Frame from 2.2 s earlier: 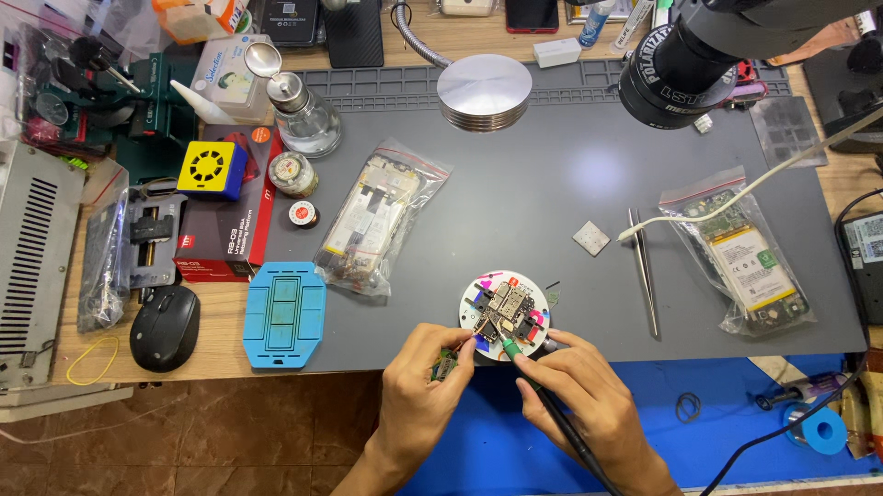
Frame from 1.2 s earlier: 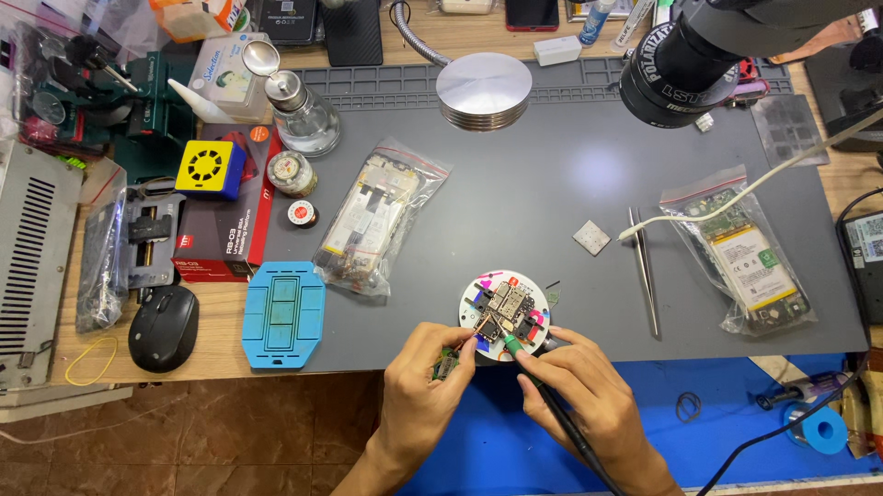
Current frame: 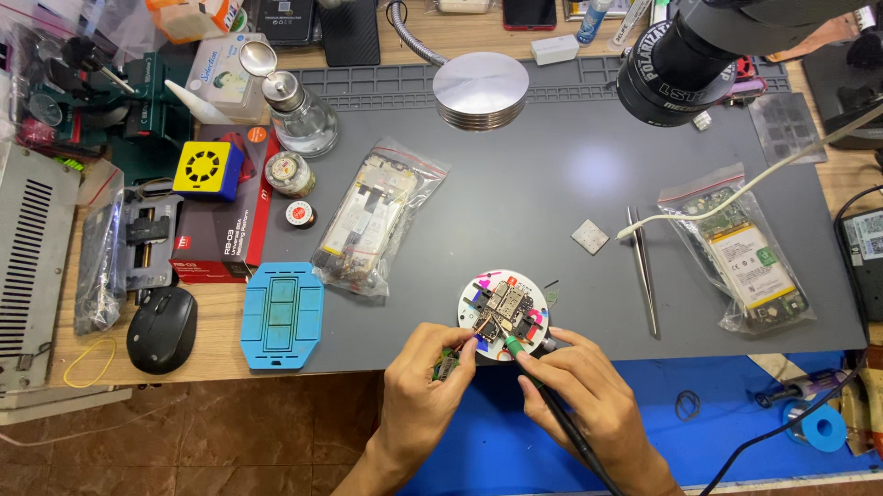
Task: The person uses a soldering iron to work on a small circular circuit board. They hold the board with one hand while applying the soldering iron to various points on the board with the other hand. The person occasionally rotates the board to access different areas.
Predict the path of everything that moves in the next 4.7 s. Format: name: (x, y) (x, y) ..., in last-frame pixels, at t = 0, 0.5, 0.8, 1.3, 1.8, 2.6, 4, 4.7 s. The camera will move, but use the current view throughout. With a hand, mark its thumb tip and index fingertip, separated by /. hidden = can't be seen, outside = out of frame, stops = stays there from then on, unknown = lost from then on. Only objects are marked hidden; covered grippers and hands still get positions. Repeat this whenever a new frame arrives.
green and black soldering iron: (544, 393) (547, 395) (547, 395) (549, 396) (550, 396) (545, 393) (586, 391) (548, 344)
small green spool of desoldering wick: (444, 364) (446, 364) (446, 364) (447, 363) (447, 364) (444, 363) (442, 371) (407, 346)
left hand: (471, 344)/(472, 338) (472, 344)/(473, 337) (472, 344)/(472, 335) (474, 345)/(474, 334) (474, 346)/(475, 335) (470, 343)/(470, 335) (471, 352)/(472, 343) (442, 326)/(445, 320)
right hand: (523, 377)/(522, 359) (525, 378)/(523, 362) (526, 377)/(524, 361) (528, 377)/(525, 361) (527, 376)/(525, 361) (523, 375)/(520, 357) (564, 382)/(569, 361) (480, 372)/(527, 312)

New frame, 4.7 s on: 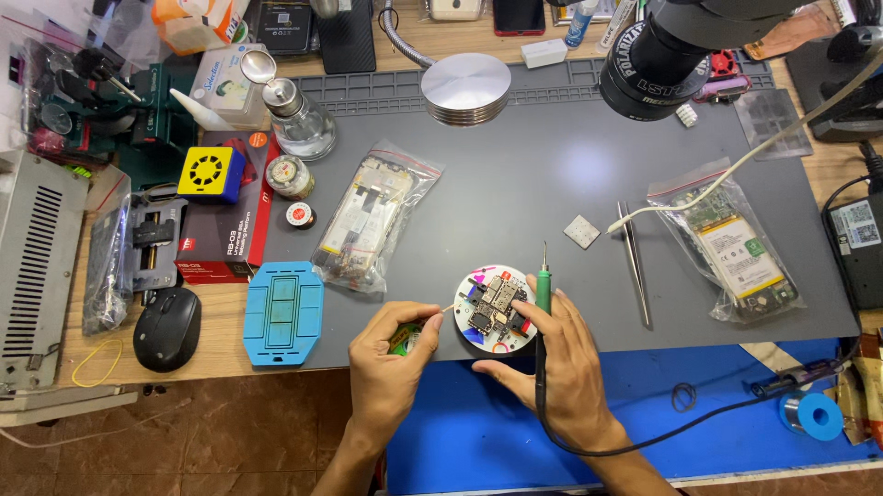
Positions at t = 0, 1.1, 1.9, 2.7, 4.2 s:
green and black soldering iron: (541, 335) (534, 315) (544, 312) (581, 343) (589, 368)
small green spool of desoldering wick: (403, 339) (407, 346) (433, 357) stops
left hand: (437, 319)/(440, 313) (441, 328)/(447, 314) (461, 338)/(464, 323) (468, 335)/(469, 327) (472, 342)/(471, 327)
right hand: (475, 365)/(519, 303) (486, 353)/(507, 297) (494, 355)/(510, 295) (549, 340)/(548, 316) (568, 357)/(573, 332)

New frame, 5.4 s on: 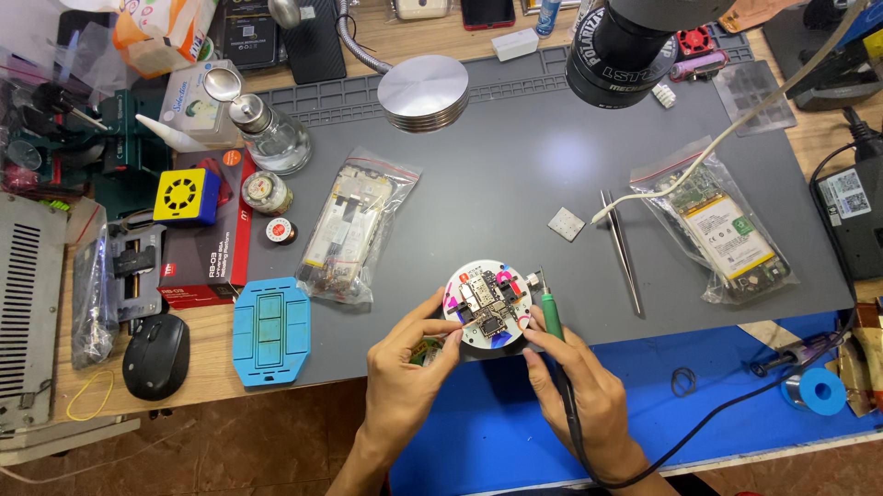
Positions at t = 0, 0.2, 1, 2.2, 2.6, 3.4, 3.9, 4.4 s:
green and black soldering iron: (561, 365) (567, 354) (594, 369) (565, 383) stops
small green spool of desoldering wick: (424, 351) (429, 372) (461, 375) (470, 367) stops
left hand: (457, 336)/(460, 329) (463, 355)/(464, 346) (480, 347)/(476, 338) (488, 343)/(485, 331) stops
right hand: (528, 352)/(526, 330) (528, 344)/(530, 317) (572, 360)/(566, 331) (543, 370)/(537, 351) stops

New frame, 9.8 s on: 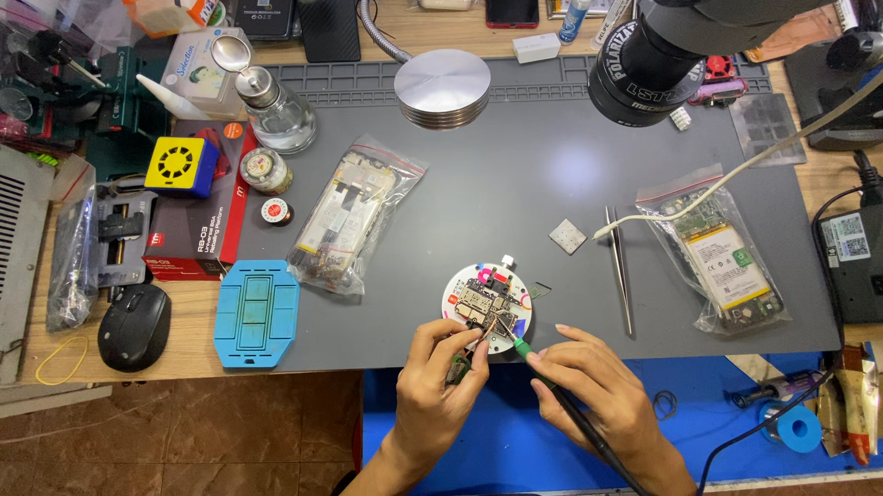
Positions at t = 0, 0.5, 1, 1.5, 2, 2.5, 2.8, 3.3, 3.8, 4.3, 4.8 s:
green and black soldering iron: (560, 395) (561, 396) (561, 396) (560, 397) (560, 397) (556, 396) (557, 394) (558, 393) (559, 395) (560, 395) (599, 388)
small green spool of desoldering wick: (457, 369) (457, 369) (457, 369) (458, 370) (457, 369) (455, 370) (454, 370) (454, 369) (457, 369) (457, 368) (433, 365)
left hand: (483, 346)/(477, 331) (483, 345)/(475, 332) (483, 345)/(475, 332) (483, 346)/(475, 331) (482, 346)/(474, 331) (480, 346)/(472, 333) (481, 348)/(473, 333) (480, 347)/(472, 332) (482, 347)/(474, 332) (483, 347)/(473, 335) (463, 340)/(460, 332)
right hand: (535, 379)/(530, 361) (535, 380)/(533, 360) (536, 383)/(532, 363) (536, 383)/(533, 365) (533, 381)/(531, 361) (531, 381)/(526, 361) (530, 379)/(525, 358) (529, 376)/(526, 356) (533, 380)/(530, 360) (535, 382)/(532, 362) (574, 385)/(578, 357)

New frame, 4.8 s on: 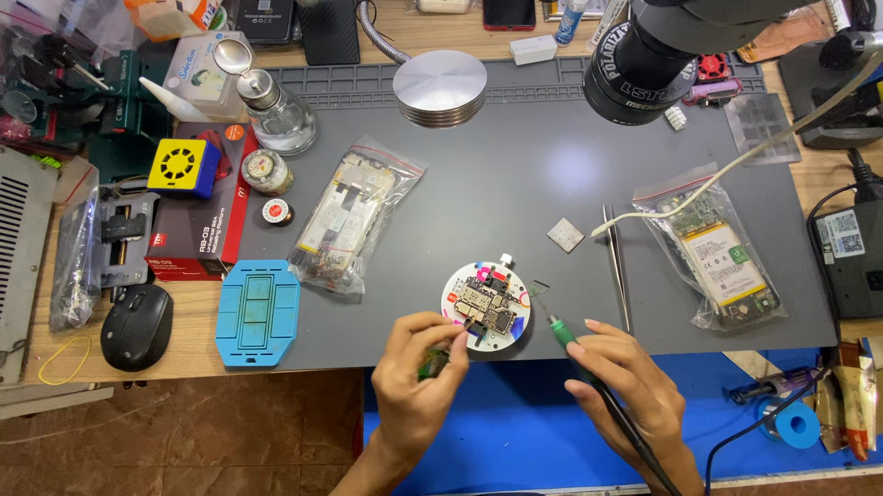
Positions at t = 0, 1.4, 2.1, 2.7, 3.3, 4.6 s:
green and black soldering iron: (597, 383) (527, 344) (546, 349) (590, 364) (596, 375) (557, 390)
small green spool of desoldering wick: (433, 362) (396, 388) (422, 370) (434, 358) (440, 363) (443, 349)
left hand: (463, 337)/(460, 329) (433, 364)/(434, 357) (460, 350)/(459, 342) (468, 340)/(466, 329) (474, 345)/(474, 335) (477, 336)/(476, 327)
right hand: (573, 380)/(577, 352) (464, 375)/(501, 311) (487, 369)/(518, 307) (574, 363)/(580, 320) (571, 361)/(578, 335) (528, 370)/(529, 351)

